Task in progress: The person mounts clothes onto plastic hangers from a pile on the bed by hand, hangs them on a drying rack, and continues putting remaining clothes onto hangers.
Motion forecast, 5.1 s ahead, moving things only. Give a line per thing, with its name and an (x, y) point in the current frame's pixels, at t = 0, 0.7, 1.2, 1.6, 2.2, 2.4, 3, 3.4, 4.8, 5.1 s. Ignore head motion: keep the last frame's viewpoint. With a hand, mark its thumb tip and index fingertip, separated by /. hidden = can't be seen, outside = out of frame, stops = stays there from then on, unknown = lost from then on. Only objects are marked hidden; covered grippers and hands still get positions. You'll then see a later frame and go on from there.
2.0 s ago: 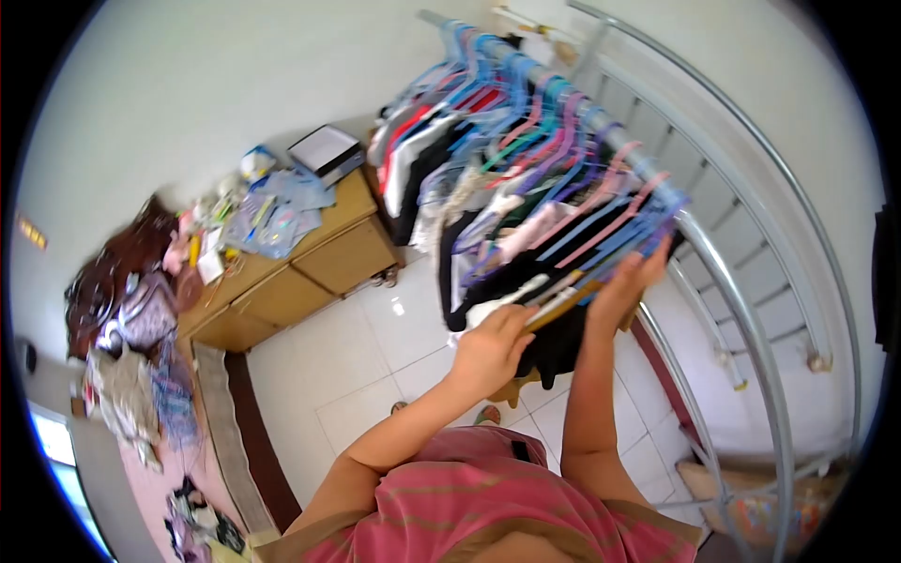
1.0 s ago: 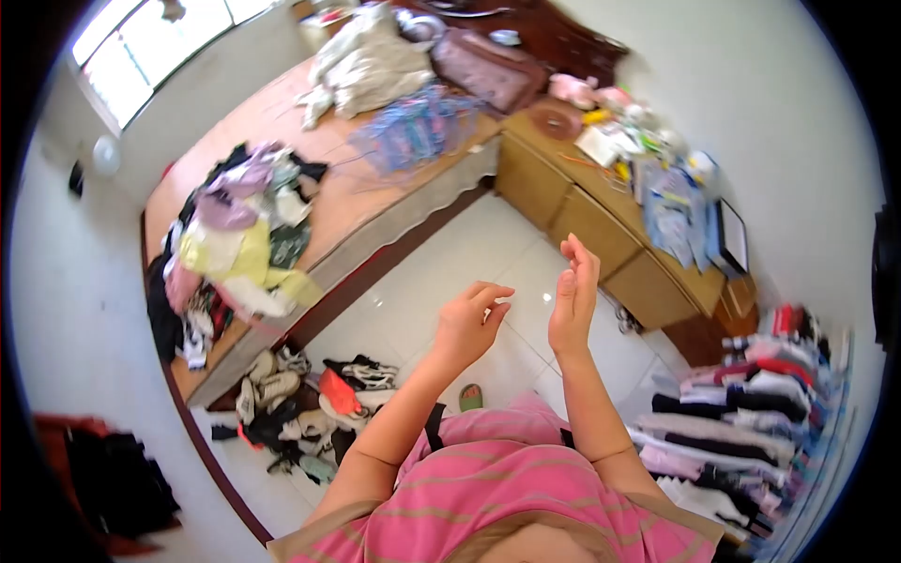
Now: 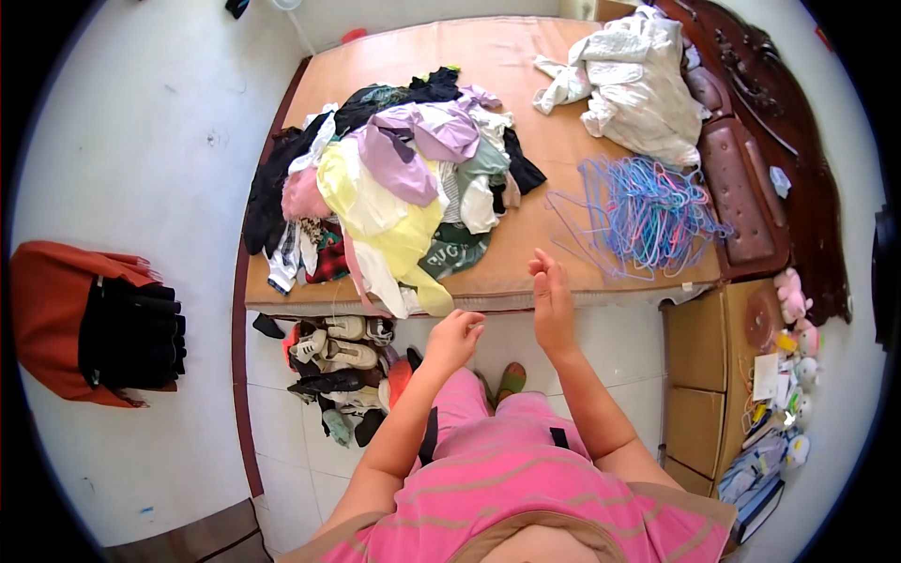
lilac hooded jacket: (415, 144) (413, 137) (421, 105) (516, 180) (490, 149) (492, 160) (490, 169) (513, 195) (522, 168) (522, 158)
light blue plastic hanger: hidden hidden hidden hidden hidden hidden (592, 202) (592, 202) (584, 149) (563, 132)
left hand: (480, 327)/(481, 318) (393, 183)/(391, 178) (434, 168)/(447, 156) (499, 219)/(505, 216) (438, 141)/(458, 141) (449, 137)/(469, 140) (443, 140)/(451, 135) (456, 208)/(445, 203) (503, 125)/(496, 125) (518, 120)/(512, 111)
right hand: (540, 272)/(538, 252) (489, 204)/(492, 200) (508, 194)/(494, 205) (526, 160)/(522, 167) (520, 194)/(517, 190) (515, 211)/(505, 209) (520, 189)/(511, 182) (564, 209)/(557, 206) (609, 173)/(602, 170) (562, 144)/(557, 141)

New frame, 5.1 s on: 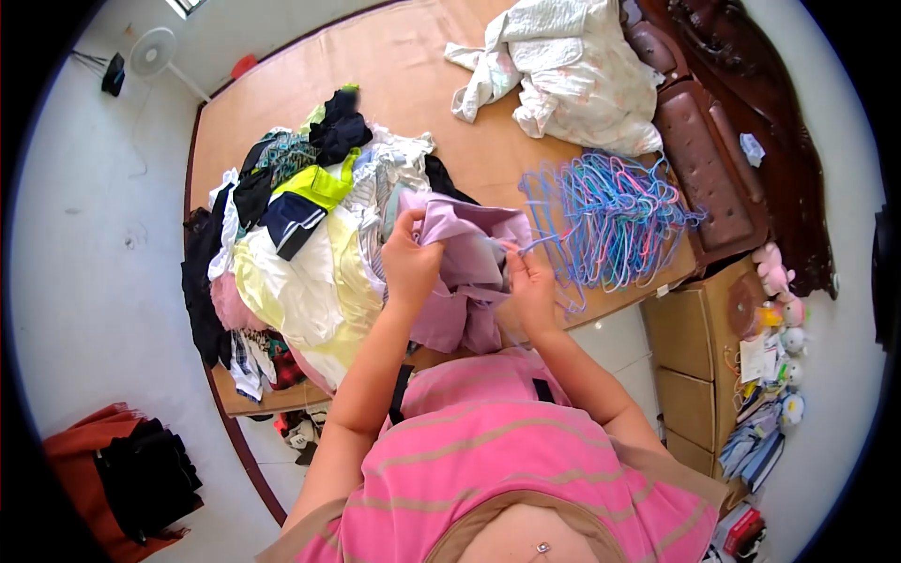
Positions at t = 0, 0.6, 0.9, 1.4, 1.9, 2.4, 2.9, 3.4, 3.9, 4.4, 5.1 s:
lilac hooded jacket: (458, 270) (423, 166) (428, 134) (478, 233) (484, 254) (484, 133) (433, 105) (441, 134) stops
black knit top: (339, 129) (339, 129) (339, 129) (339, 129) (339, 129) (339, 129) (339, 129) (336, 137) (407, 184) (459, 245) (417, 255)
light blue plastic hanger: (510, 251) (489, 195) (501, 145) (500, 189) (491, 233) (484, 28) (433, 139) (440, 202) (452, 206) stops
left hand: (440, 232)/(429, 217) (364, 233)/(343, 217) (457, 288)/(461, 276) (454, 311)/(463, 302) (370, 257)/(362, 239) (358, 278)/(353, 269) (345, 251)/(342, 245) (341, 175)/(339, 169) (458, 280)/(469, 280) (396, 232)/(372, 198) (405, 241)/(403, 245)
right hand: (510, 254)/(501, 244) (494, 199)/(479, 181) (505, 148)/(481, 135) (497, 191)/(491, 180) (503, 235)/(499, 233) (477, 26)/(476, 24) (443, 141)/(430, 135) (449, 218)/(442, 203) (413, 224)/(416, 196) (429, 191)/(396, 200) (425, 261)/(445, 244)

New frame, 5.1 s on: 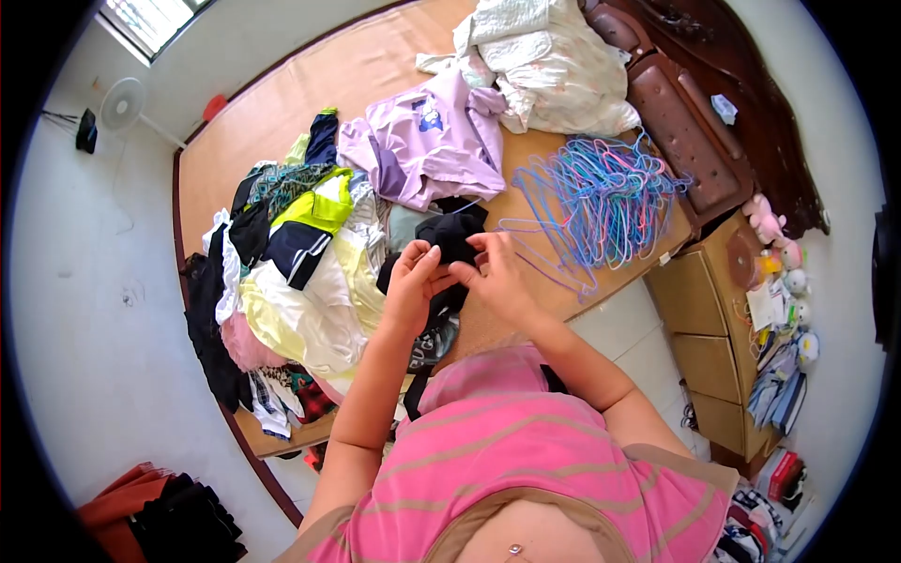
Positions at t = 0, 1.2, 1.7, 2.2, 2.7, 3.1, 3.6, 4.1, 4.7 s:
black knit top: (439, 260) (471, 253) (468, 264) (476, 318) (493, 289) (476, 284) (449, 273) (437, 215) (514, 150)
light blue plastic hanger: (542, 239) (542, 239) (542, 239) (540, 245) (543, 242) (577, 216) (535, 245) (515, 213) (551, 120)
left hand: (436, 246)/(435, 250) (402, 237)/(403, 226) (388, 271)/(384, 260) (462, 305)/(454, 303) (467, 288)/(464, 281) (456, 267)/(461, 256) (417, 234)/(426, 228) (460, 225)/(450, 215) (495, 267)/(480, 260)
right hand: (457, 262)/(472, 243) (529, 234)/(528, 215) (527, 264)/(523, 255) (567, 247)/(571, 243) (576, 242)/(580, 230) (601, 235)/(606, 220) (571, 235)/(563, 227) (526, 209)/(513, 203) (555, 117)/(543, 131)

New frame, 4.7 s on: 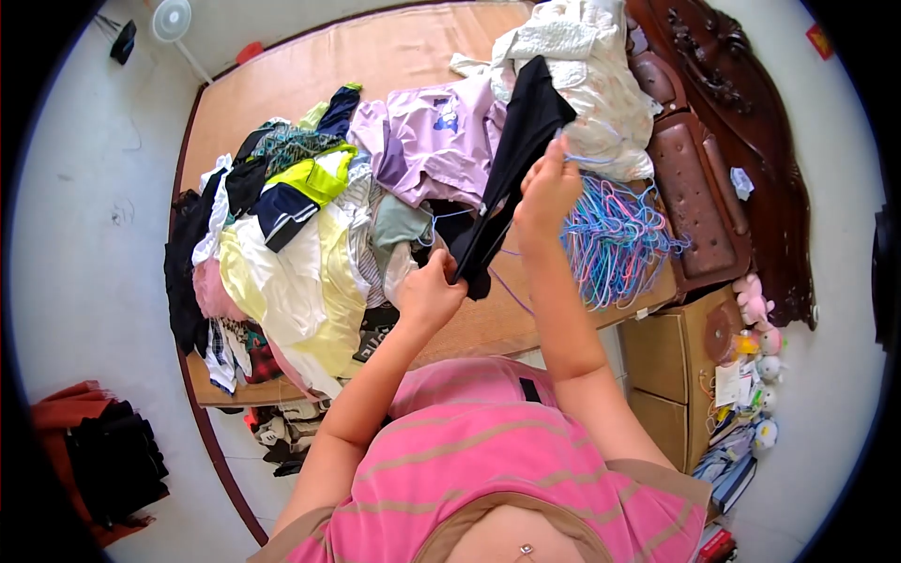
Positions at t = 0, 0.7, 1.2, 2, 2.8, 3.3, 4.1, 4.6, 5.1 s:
black knit top: (514, 169) (436, 273) (482, 245) (433, 164) stops
black jacket with white piping: (246, 184) (246, 184) (246, 184) (246, 184) (249, 184) (313, 226) (400, 246) (399, 252) (408, 276)
light blue plastic hanger: (556, 148) (513, 243) (513, 188) (429, 225) stops
purple hanger with red neck: (518, 284) (518, 284) (518, 284) (518, 284) (518, 284) (518, 284) (518, 284) (520, 267) (526, 262)
left hand: (460, 279)/(448, 268) (360, 241)/(360, 227) (364, 279)/(365, 277) (301, 246)/(298, 235) (262, 197)/(264, 201) (358, 262)/(365, 270) (451, 298)/(445, 273) (417, 297)/(421, 302) (413, 294)/(410, 290)
right hand: (557, 145)/(541, 156) (529, 253)/(516, 244) (506, 187)/(504, 180) (427, 239)/(416, 223) (409, 282)/(406, 275) (376, 243)/(371, 246) (438, 261)/(440, 237) (526, 269)/(534, 263) (541, 256)/(550, 256)

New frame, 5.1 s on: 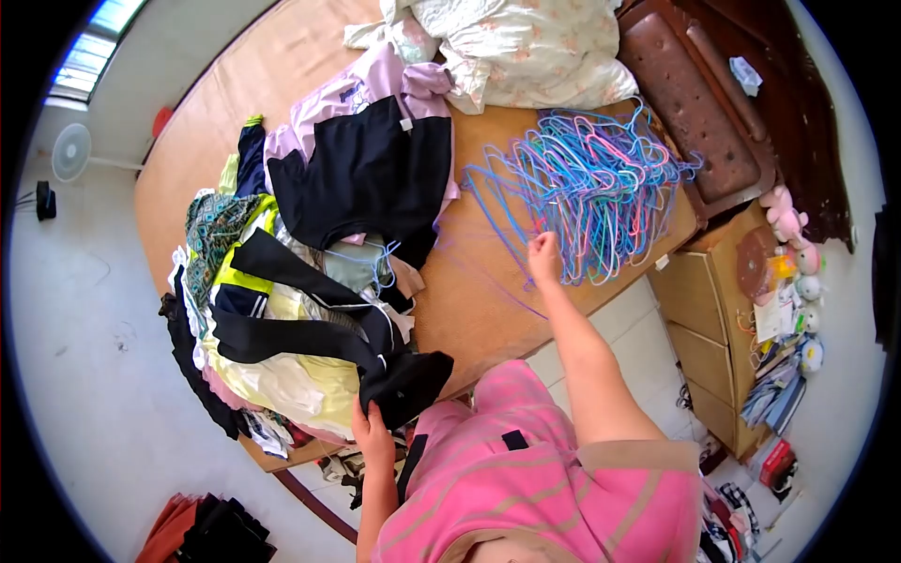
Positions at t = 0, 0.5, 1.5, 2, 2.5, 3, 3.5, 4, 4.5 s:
black jacket with white piping: (369, 359) (380, 360) (319, 377) (270, 416) (294, 400) (343, 530) (375, 442) (176, 199) (352, 178)
purple hanger with red neck: (507, 260) (560, 225) (459, 371) (423, 393) (395, 318) (481, 430) (506, 322) (247, 56) (383, 260)
left hand: (373, 399)/(372, 387) (376, 380)/(390, 370) (326, 365)/(334, 340) (327, 407)/(296, 391) (432, 444)/(437, 449) (286, 417)/(219, 395) (389, 380)/(378, 360) (383, 370)/(378, 358) (382, 373)/(378, 361)
right hand: (523, 246)/(534, 241) (562, 217)/(569, 215) (484, 403)/(470, 382) (396, 424)/(417, 443) (336, 358)/(356, 369) (428, 473)/(442, 473) (488, 371)/(475, 350) (199, 101)/(200, 85) (384, 252)/(378, 248)

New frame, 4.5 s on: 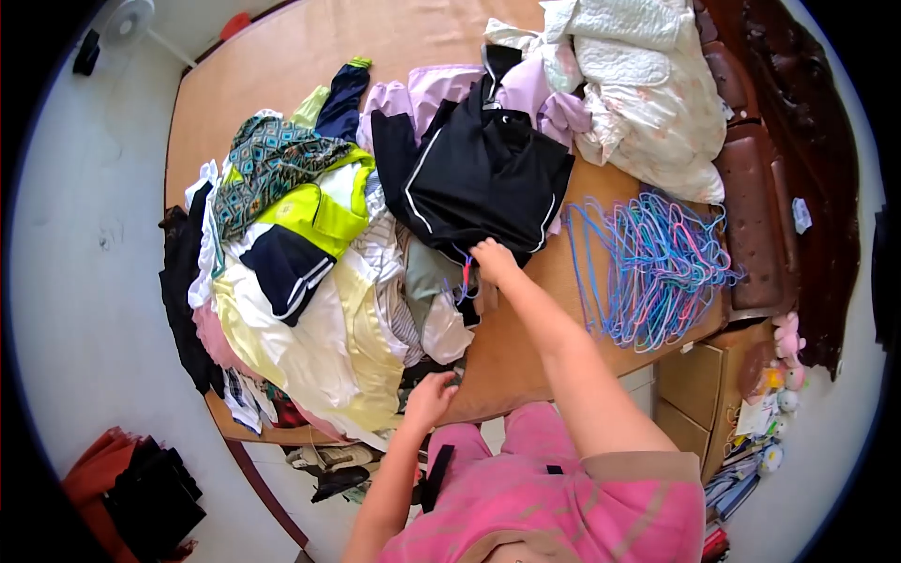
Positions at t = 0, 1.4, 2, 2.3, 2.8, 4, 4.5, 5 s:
lilac hooded jacket: (443, 87) (601, 490) outside outside outside outside outside outside
black knit top: (394, 152) (644, 440) outside outside outside outside outside outside
black jacket with white piping: (486, 176) (707, 546) outside outside outside outside outside outside
light blue plastic hanger: hidden (669, 541) outside outside outside outside outside outside
purple hanger with red neck: (467, 267) outside outside outside outside outside outside outside
left hand: (456, 389)/(452, 374) outside outside outside outside outside outside outside
right hand: (480, 262)/(474, 255) outside/(638, 558) outside outside outside outside outside outside

